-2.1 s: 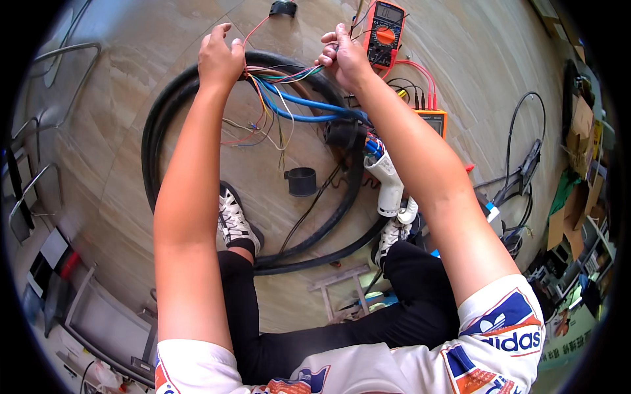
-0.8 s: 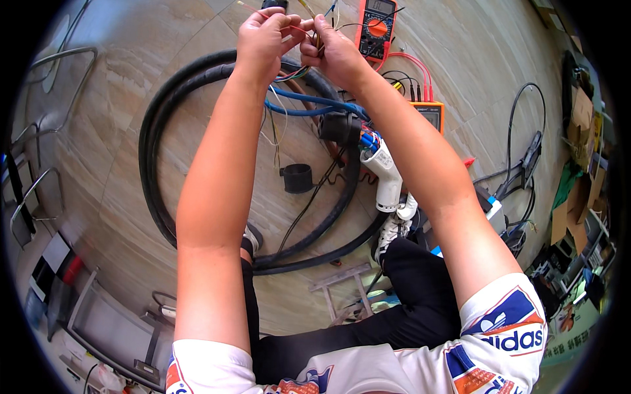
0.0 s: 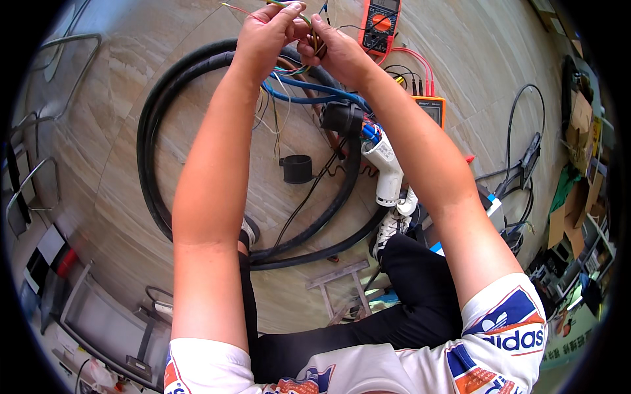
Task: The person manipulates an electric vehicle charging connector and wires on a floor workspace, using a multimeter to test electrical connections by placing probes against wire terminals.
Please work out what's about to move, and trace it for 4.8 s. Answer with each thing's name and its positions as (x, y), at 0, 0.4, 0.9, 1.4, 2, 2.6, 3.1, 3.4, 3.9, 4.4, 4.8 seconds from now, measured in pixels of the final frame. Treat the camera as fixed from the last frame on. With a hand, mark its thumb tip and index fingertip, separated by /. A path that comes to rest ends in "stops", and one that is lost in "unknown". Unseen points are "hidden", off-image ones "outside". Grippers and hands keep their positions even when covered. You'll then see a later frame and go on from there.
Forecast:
bundle of thin multicolored wires: (313, 39) (308, 33) (309, 35) (300, 48) (301, 50) (300, 52) (302, 48) (310, 49) (297, 36) (297, 32) (304, 33)
left hand: (290, 9)/(299, 7) (288, 12)/(295, 5) (291, 13)/(295, 7) (305, 9)/(315, 8) (303, 26)/(313, 24) (298, 20)/(308, 17) (309, 12)/(312, 20) (284, 5)/(287, 10) (291, 49)/(277, 47) (287, 46)/(276, 42) (295, 49)/(286, 43)
right hand: (312, 16)/(288, 39) (312, 22)/(303, 33) (314, 22)/(301, 33) (305, 52)/(292, 53) (305, 64)/(296, 70) (307, 58)/(293, 62) (305, 51)/(294, 57) (321, 9)/(311, 20) outside outside outside/(335, 3)

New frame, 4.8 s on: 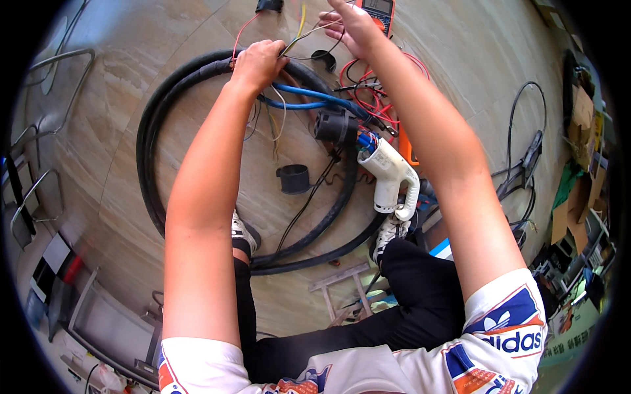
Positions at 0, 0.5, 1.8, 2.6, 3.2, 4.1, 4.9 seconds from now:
bundle of thin multicolored wires: (295, 40) (298, 18) (312, 41) (306, 48) (287, 61) stops
white and black EV charging connector: (368, 145) (368, 145) (368, 145) (368, 145) (369, 146) (356, 217) outside
small curved black plastic clamp: (324, 60) (317, 57) (325, 34) (317, 37) stops
left hand: (287, 57)/(277, 52) (307, 25)/(298, 22) (315, 49)/(308, 43) (306, 55)/(296, 45) (269, 101)/(264, 94) (267, 280)/(262, 233) outside
right hand: (329, 0)/(325, 6) (317, 59)/(321, 48) (316, 42)/(315, 17) (321, 49)/(312, 22) (374, 157)/(381, 137) (366, 228)/(373, 182) (377, 341)/(395, 360)

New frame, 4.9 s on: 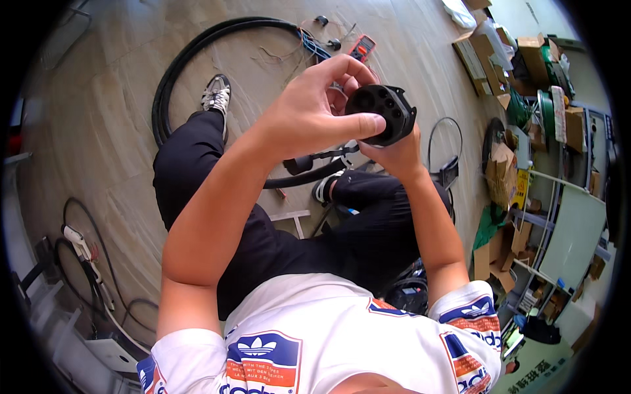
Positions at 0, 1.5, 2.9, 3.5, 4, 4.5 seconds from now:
white and black EV charging connector: (381, 116) (392, 134) (385, 149) (384, 143) (395, 164) (366, 178)
left hand: (375, 127)/(371, 89) (388, 140)/(383, 105) (401, 162)/(376, 124) (383, 173)/(387, 99) (408, 175)/(423, 126) (386, 186)/(399, 139)
right hand: (359, 143)/(386, 96) (361, 141)/(368, 117) (362, 155)/(384, 123) (361, 149)/(385, 115) (364, 158)/(376, 123) (339, 170)/(350, 138)

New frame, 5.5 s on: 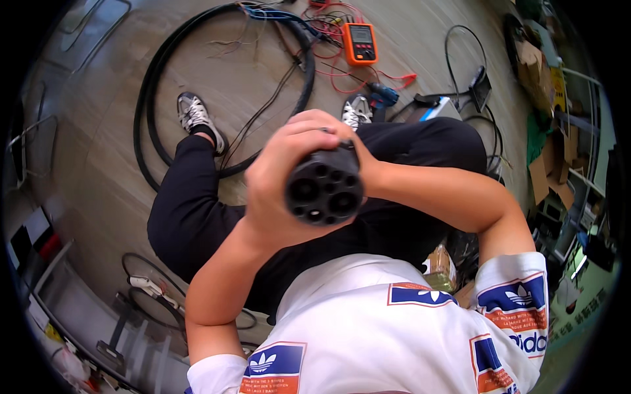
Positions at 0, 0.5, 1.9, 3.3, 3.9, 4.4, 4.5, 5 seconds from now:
white and black EV charging connector: (325, 186) (339, 172) (338, 168) (321, 194) (306, 171) (314, 169) (320, 171) (325, 177)
left hand: (353, 198)/(332, 138) (360, 185)/(339, 128) (361, 184)/(340, 121) (352, 208)/(339, 148) (348, 189)/(326, 127) (347, 193)/(328, 130) (351, 197)/(335, 132) (356, 205)/(343, 137)
right hand: (297, 174)/(287, 136) (306, 160)/(298, 126) (304, 161)/(300, 135) (306, 182)/(298, 147) (305, 170)/(287, 136) (338, 34)/outside (311, 51)/outside (294, 86)/(288, 12)

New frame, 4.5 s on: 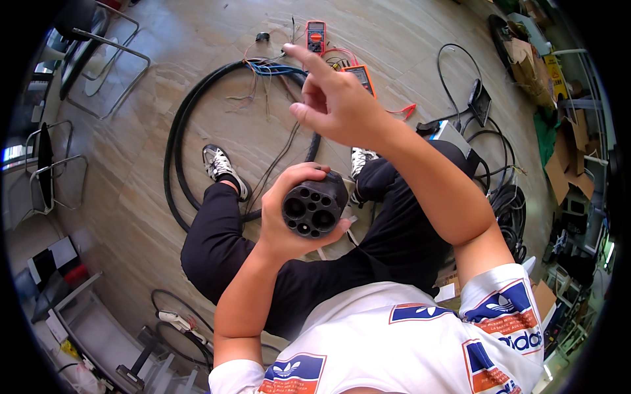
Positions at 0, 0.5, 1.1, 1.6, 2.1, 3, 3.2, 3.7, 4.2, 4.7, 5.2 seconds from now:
right hand: (297, 111)/(288, 52) (293, 139)/(278, 79) (291, 129)/(299, 71) (289, 131)/(298, 73) (290, 130)/(307, 72) (291, 130)/(304, 66) (292, 129)/(305, 65) (291, 129)/(310, 64) (360, 82)/(348, 65) (365, 73)/(359, 66) (356, 183)/(317, 136)

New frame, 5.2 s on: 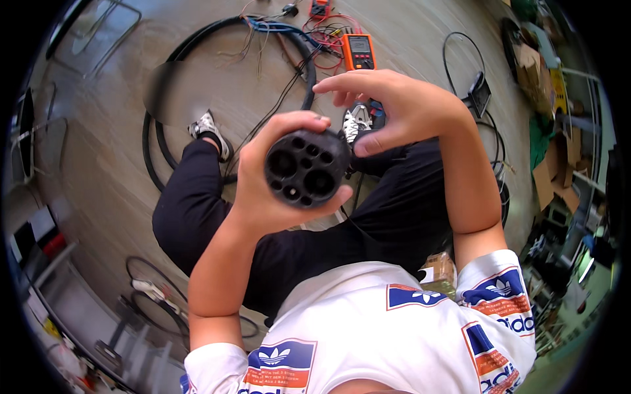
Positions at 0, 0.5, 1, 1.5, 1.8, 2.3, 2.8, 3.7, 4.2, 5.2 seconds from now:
white and black EV charging connector: (307, 166) (311, 149) (304, 136) (282, 146) (294, 146) (297, 131) (281, 128) (245, 117) (272, 116) (232, 146)
left hand: (345, 192)/(322, 123) (343, 171)/(309, 105) (338, 169)/(310, 101) (314, 182)/(290, 111) (319, 186)/(301, 110) (317, 163)/(287, 101) (268, 146)/(229, 99) (228, 120)/(206, 100) (195, 124)/(190, 109) (189, 148)/(180, 125)
right hand: (360, 144)/(322, 88) (320, 173)/(278, 92) (317, 166)/(286, 70) (292, 160)/(274, 113) (295, 157)/(287, 121) (300, 150)/(294, 120) (285, 142)/(280, 120) (254, 124)/(254, 112) (270, 136)/(271, 113) (269, 176)/(261, 111)

